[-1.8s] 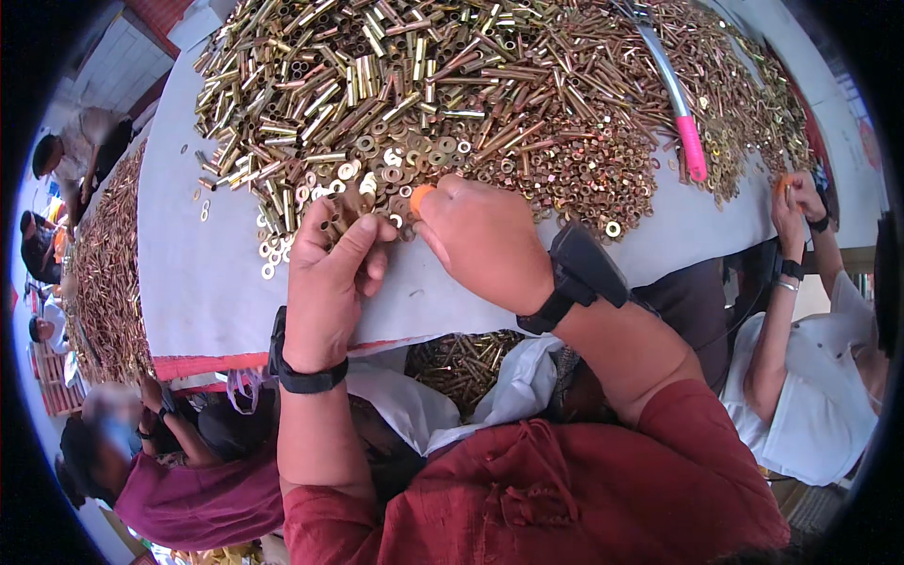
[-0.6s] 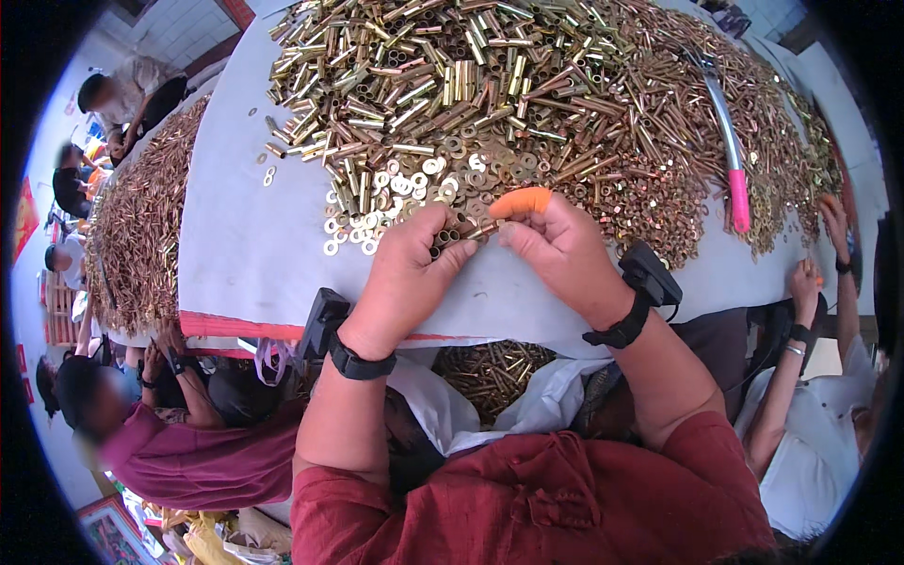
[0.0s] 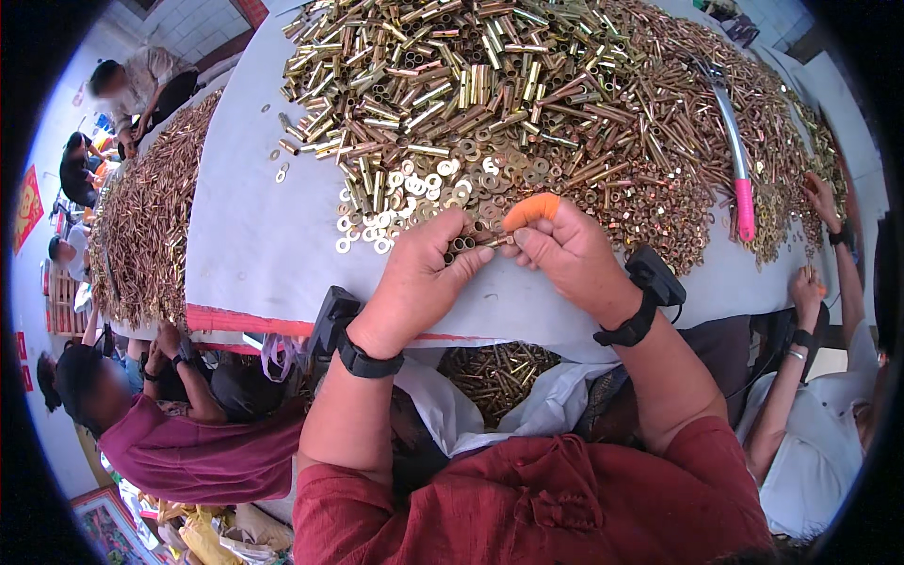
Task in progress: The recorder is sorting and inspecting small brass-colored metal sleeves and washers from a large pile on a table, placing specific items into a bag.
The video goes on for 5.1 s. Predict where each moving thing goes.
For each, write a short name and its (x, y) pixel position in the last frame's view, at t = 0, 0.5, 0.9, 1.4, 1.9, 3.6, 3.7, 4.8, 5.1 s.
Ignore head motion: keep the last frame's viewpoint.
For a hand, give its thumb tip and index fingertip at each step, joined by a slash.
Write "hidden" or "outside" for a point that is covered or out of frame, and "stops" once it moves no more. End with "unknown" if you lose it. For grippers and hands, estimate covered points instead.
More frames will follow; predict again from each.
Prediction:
brass anchor bolt: (496, 242) (492, 250) (495, 241) (491, 250) (485, 239) (495, 285) stops
brass anchor bolt: hidden hidden hidden hidden hidden (508, 219) (507, 217) (487, 235) (488, 238)
right hand: (516, 235)/(501, 219) (513, 247)/(519, 232) (508, 246)/(508, 228) (511, 248)/(513, 233) (518, 227)/(512, 227) (516, 219)/(519, 184) (517, 220)/(517, 190) (512, 233)/(512, 221) (509, 238)/(509, 219)

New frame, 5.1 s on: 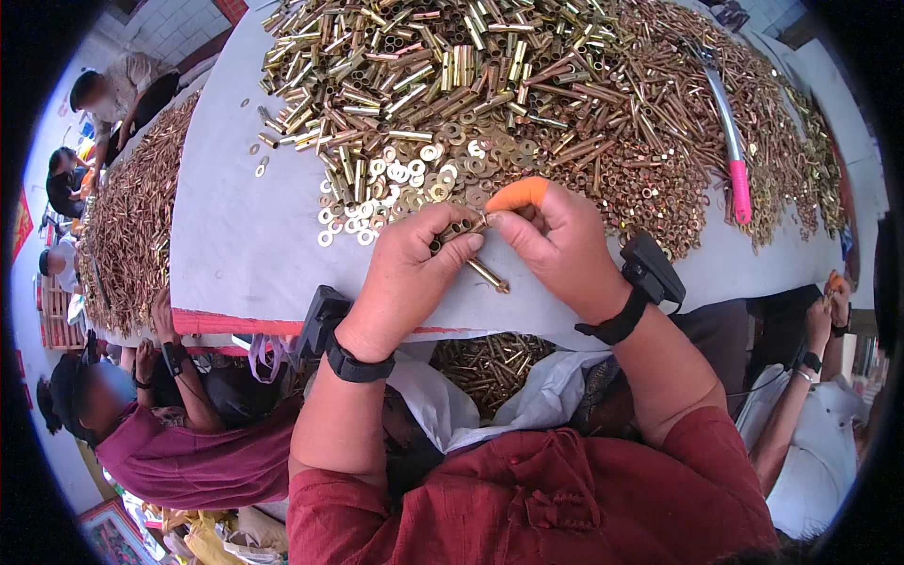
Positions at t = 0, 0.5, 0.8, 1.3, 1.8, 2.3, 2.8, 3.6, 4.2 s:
bunch of brass sleeves: (445, 236) (426, 216) (428, 216) (439, 232) (449, 240) (440, 228) (438, 226) (458, 221) (442, 224)
brass anchor bolt: (476, 225) (454, 207) (455, 208) (470, 224) (474, 236) (468, 222) (469, 220) hidden hidden
left hand: (477, 242)/(471, 229) (454, 217)/(454, 213) (455, 218)/(455, 213) (466, 238)/(459, 227) (471, 246)/(466, 231) (468, 236)/(459, 229) (463, 232)/(460, 225) (480, 231)/(482, 207) (473, 230)/(473, 218)
right hand: (498, 223)/(497, 204) (533, 227)/(531, 204) (511, 230)/(518, 211) (497, 229)/(484, 208) (493, 231)/(494, 217) (506, 206)/(498, 211) (509, 211)/(497, 208) (570, 170)/(570, 150) (517, 184)/(507, 156)

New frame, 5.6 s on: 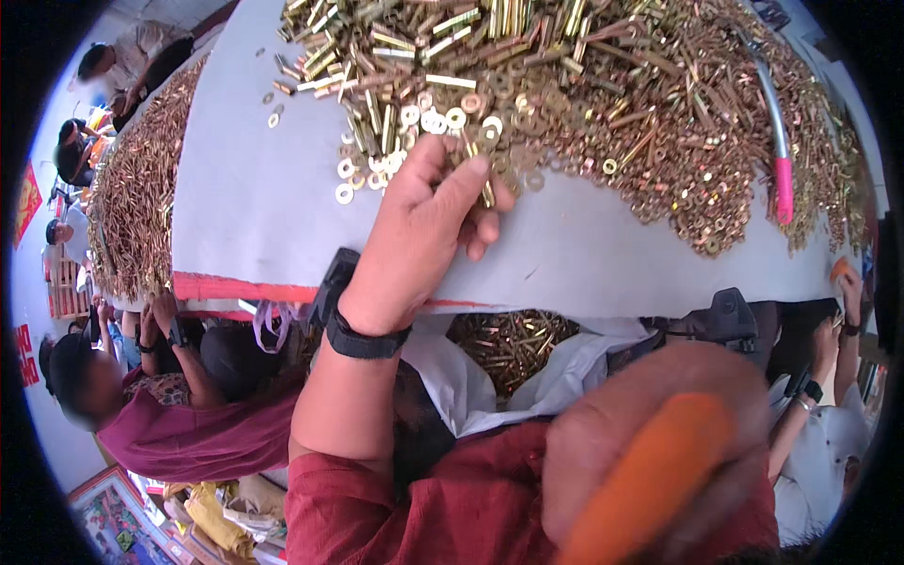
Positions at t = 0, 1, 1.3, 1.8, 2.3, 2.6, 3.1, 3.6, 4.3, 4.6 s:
bunch of brass sleeves: (455, 160) (454, 158) (456, 166) (463, 175) (490, 185) (490, 187) (493, 188) (494, 191) (490, 189) (463, 175)
brass anchor bolt: (479, 172) (483, 145) (492, 147) (496, 160) (522, 177) (522, 178) (528, 180) (531, 183) (528, 185) (496, 165)
left hand: (480, 153)/(489, 163) (499, 153)/(502, 154) (491, 159)/(493, 155) (497, 177)/(496, 174) (516, 198)/(510, 183) (512, 197)/(509, 184) (521, 201)/(517, 191) (529, 199)/(528, 210) (529, 195)/(533, 194) (500, 181)/(502, 174)
right hand: (639, 560)/outside (700, 259)/(683, 233) (572, 207)/(569, 178) (547, 190)/(552, 176) (558, 162)/(553, 148) (558, 160)/(552, 145) (551, 180)/(548, 159) (555, 175)/(550, 157) (551, 188)/(550, 157) (586, 172)/(582, 152)

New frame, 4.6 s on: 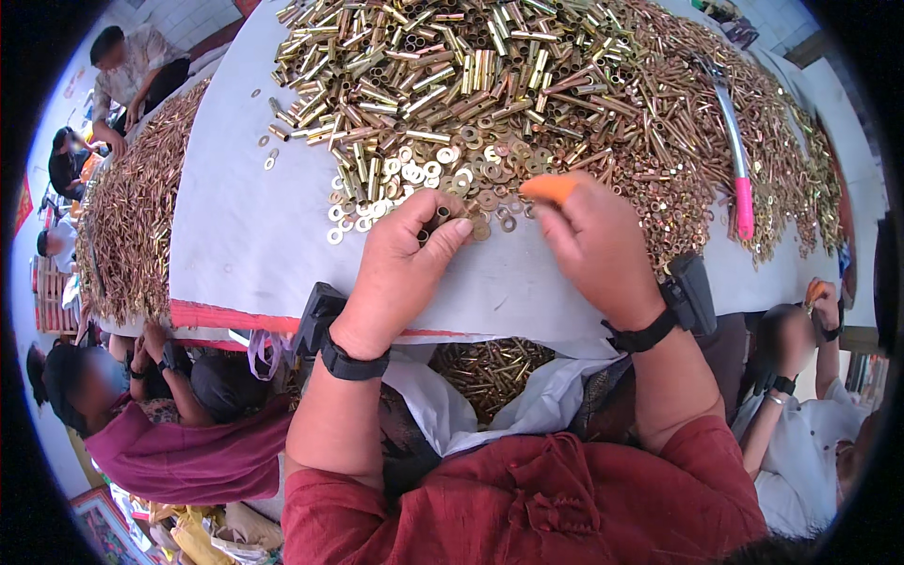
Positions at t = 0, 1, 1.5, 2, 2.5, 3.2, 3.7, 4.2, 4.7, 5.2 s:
bunch of brass sleeves: (434, 223) (435, 229) (453, 239) (453, 238) (449, 232) (505, 291) (462, 232) (445, 235) hidden hidden
brass anchor bolt: (462, 213) (465, 221) (479, 234) (483, 231) (477, 225) hidden hidden hidden hidden hidden
brass anchor bolt: hidden hidden hidden hidden hidden hidden hidden (511, 209) (493, 204) (450, 224)
brass sleeve: hidden hidden hidden hidden hidden hidden (473, 225) (476, 225) (429, 201) (453, 226)
left hand: (465, 227)/(467, 220) (464, 234)/(461, 227) (475, 246)/(471, 235) (476, 244)/(472, 234) (474, 238)/(472, 234) (516, 299)/(521, 290) (487, 244)/(484, 217) (478, 237)/(463, 233) (416, 194)/(428, 191) (454, 210)/(451, 227)
right hand: (540, 214)/(537, 198) (514, 238)/(517, 220) (507, 236)/(498, 217) (508, 224)/(510, 221) (521, 209)/(505, 213) (607, 197)/(604, 171) (590, 191)/(586, 166) (531, 205)/(530, 169) (516, 206)/(519, 183) (485, 246)/(494, 234)

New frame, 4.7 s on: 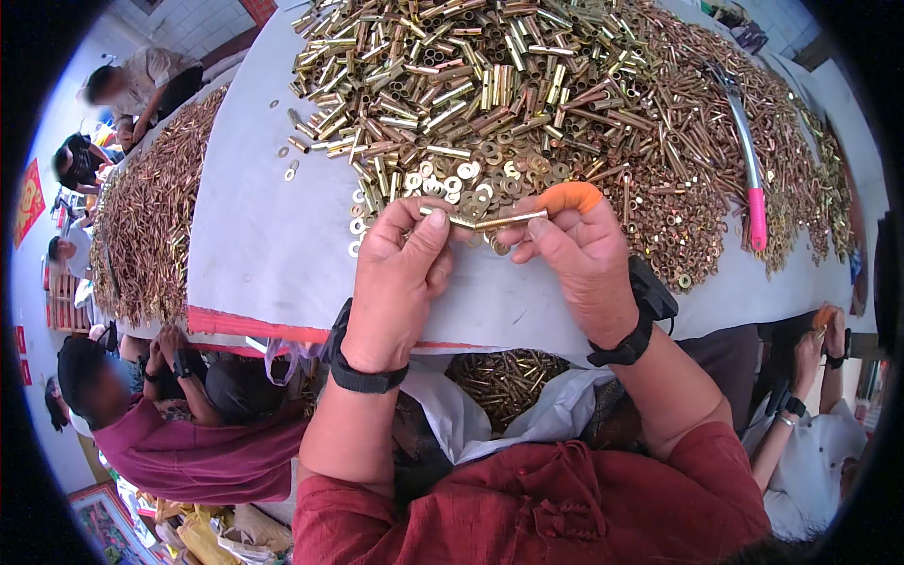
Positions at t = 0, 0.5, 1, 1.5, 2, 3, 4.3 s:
brass anchor bolt: (510, 219) (468, 238) (475, 223) (486, 236) (492, 247) (502, 238) (488, 238)
brass sleeve: (448, 216) (471, 241) (475, 229) (479, 243) hidden hidden hidden
left hand: (435, 209)/(447, 206) (472, 225)/(469, 241) (472, 229)/(478, 231) (482, 254)/(480, 247) (487, 257)/(489, 250) (495, 253)/(495, 247) (488, 251)/(486, 247)
right hand: (533, 221)/(536, 198) (502, 260)/(511, 248) (513, 251)/(518, 236) (513, 237)/(513, 221) (510, 250)/(506, 221) (548, 252)/(556, 237) (524, 238)/(517, 240)

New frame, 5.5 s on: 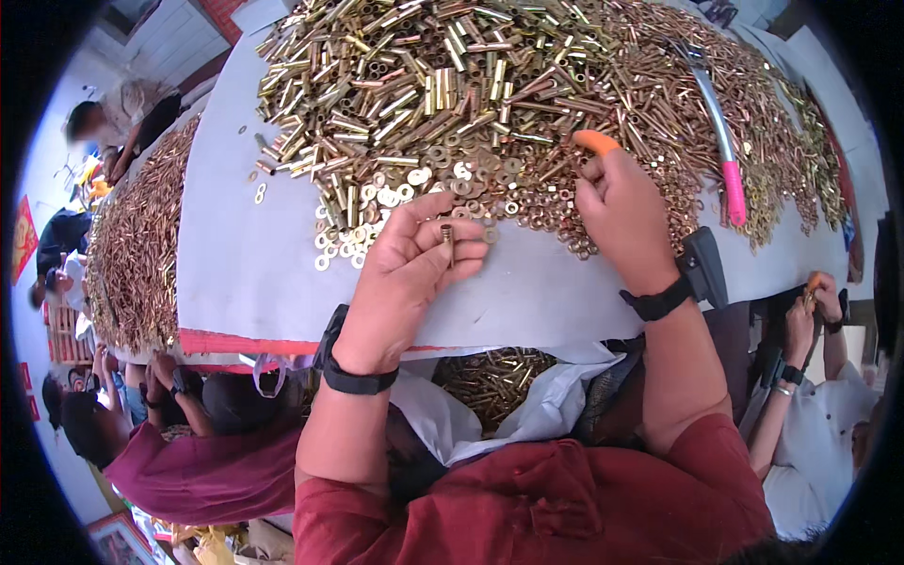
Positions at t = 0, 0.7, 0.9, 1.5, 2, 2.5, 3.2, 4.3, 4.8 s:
brass anchor bolt: hidden (466, 231) (462, 239) (434, 252) (408, 234) (418, 232) (456, 246) (466, 250) (463, 240)
brass sleeve: (448, 243) (436, 253) (430, 258) (434, 255) (411, 243) (421, 241) (450, 253) hidden hidden
left hand: (447, 247)/(453, 204) (440, 265)/(438, 236) (440, 266)/(435, 238) (416, 243)/(422, 241) (402, 225)/(414, 218) (420, 230)/(426, 223) (452, 263)/(453, 253) (464, 266)/(460, 256) (457, 255)/(458, 245)
right hand: (586, 183)/(580, 148) (484, 230)/(477, 205) (483, 236)/(472, 217) (449, 287)/(459, 269) (511, 247)/(505, 223) (514, 259)/(515, 239) (483, 247)/(480, 234) (487, 256)/(487, 234) (514, 245)/(521, 235)

